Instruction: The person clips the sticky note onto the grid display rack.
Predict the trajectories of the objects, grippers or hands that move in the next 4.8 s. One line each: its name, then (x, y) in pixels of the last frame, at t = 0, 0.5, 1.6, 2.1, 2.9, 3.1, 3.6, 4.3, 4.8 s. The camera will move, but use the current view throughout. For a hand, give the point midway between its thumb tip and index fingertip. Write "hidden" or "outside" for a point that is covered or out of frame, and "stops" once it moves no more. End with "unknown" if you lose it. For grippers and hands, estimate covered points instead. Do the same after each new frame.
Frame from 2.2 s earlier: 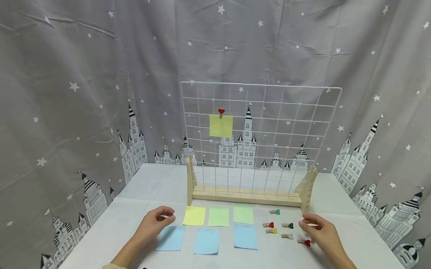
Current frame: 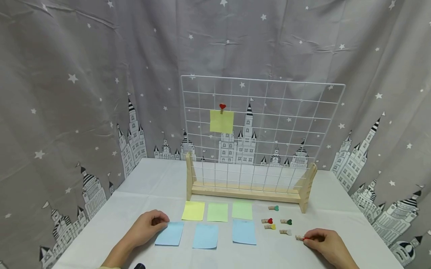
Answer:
blue sticky note: (169, 234) (170, 232) (173, 223) (174, 220) (179, 210) (179, 208) (184, 205) (185, 200) (189, 197)
red heart wooden clip: (302, 238) (304, 234) (305, 228) (303, 223) (305, 210) (306, 207) (306, 204) (303, 197) (301, 193)
left hand: (160, 221) (161, 218) (161, 210) (162, 207) (165, 197) (166, 194) (169, 192) (171, 187) (173, 185)
right hand: (294, 238) (297, 235) (296, 226) (295, 221) (296, 207) (297, 203) (296, 201) (294, 195) (292, 191)

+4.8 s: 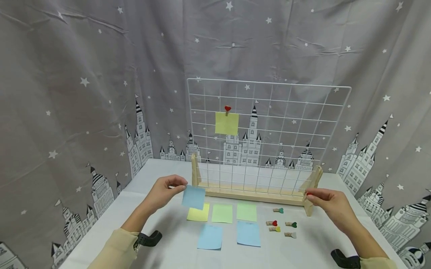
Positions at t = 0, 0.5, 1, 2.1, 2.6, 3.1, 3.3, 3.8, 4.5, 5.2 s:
blue sticky note: (194, 197) (197, 194) (200, 190) (210, 181) (214, 176) (219, 172) (221, 171) (226, 168) (235, 161) (244, 155)
red heart wooden clip: (306, 195) (304, 190) (302, 186) (294, 175) (292, 172) (292, 166) (290, 164) (288, 157) (283, 149) (278, 140)
left hand: (178, 185) (182, 181) (185, 178) (194, 170) (198, 165) (203, 160) (205, 159) (211, 156) (219, 150) (228, 143)
right hand: (297, 193) (294, 187) (294, 182) (287, 172) (285, 168) (284, 163) (283, 161) (279, 156) (275, 147) (271, 138)

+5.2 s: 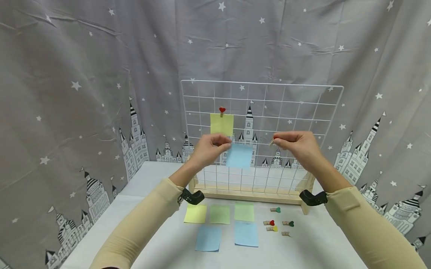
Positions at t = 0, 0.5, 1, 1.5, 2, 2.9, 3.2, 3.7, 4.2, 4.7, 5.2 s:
blue sticky note: (240, 155) (244, 152) (248, 146) (251, 139) (252, 134) (253, 130) (253, 131) (253, 130) stops
red heart wooden clip: (273, 140) (266, 137) (263, 131) (262, 124) (260, 119) (258, 114) (257, 115) stops
left hand: (223, 145) (227, 140) (231, 135) (234, 129) (235, 124) (236, 119) stops
right hand: (266, 139) (258, 135) (256, 129) (255, 122) (253, 118) (250, 112) (249, 112) (247, 113) (245, 113) (245, 111) (247, 108)

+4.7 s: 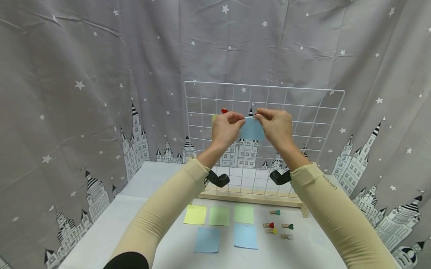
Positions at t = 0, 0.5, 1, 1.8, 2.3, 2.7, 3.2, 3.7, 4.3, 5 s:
left hand: (237, 119) (236, 119) (235, 122) (226, 131) (222, 138) (217, 144) (210, 149) (205, 153) (200, 159) (193, 171)
right hand: (247, 113) (249, 110) (253, 112) (258, 124) (260, 131) (261, 138) (265, 143) (269, 151) (273, 159) (276, 171)

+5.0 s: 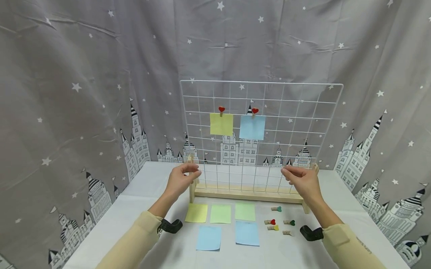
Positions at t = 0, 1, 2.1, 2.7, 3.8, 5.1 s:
left hand: (192, 170) (183, 184) (181, 201) (182, 203) (182, 205) (178, 201)
right hand: (275, 168) (277, 188) (279, 206) (280, 216) (283, 223) (283, 214)

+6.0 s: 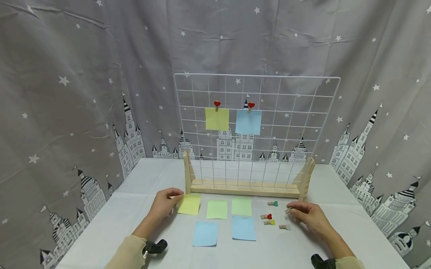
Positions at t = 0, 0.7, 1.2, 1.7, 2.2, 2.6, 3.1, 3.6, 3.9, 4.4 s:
yellow sticky note: (189, 204) (194, 195) (201, 190) (209, 188) (219, 184) (224, 183) (229, 182) (234, 178) (237, 175) (244, 171)
dark green heart wooden clip: (289, 210) (289, 205) (291, 202) (290, 195) (290, 188) (291, 183) (294, 178) (297, 171) (298, 168) (298, 160)
left hand: (174, 195) (179, 185) (187, 179) (194, 177) (205, 174) (210, 172) (214, 170) (219, 166) (222, 163) (228, 159)
right hand: (280, 207) (282, 203) (283, 199) (283, 192) (282, 186) (284, 182) (287, 176) (290, 169) (291, 166) (291, 158)

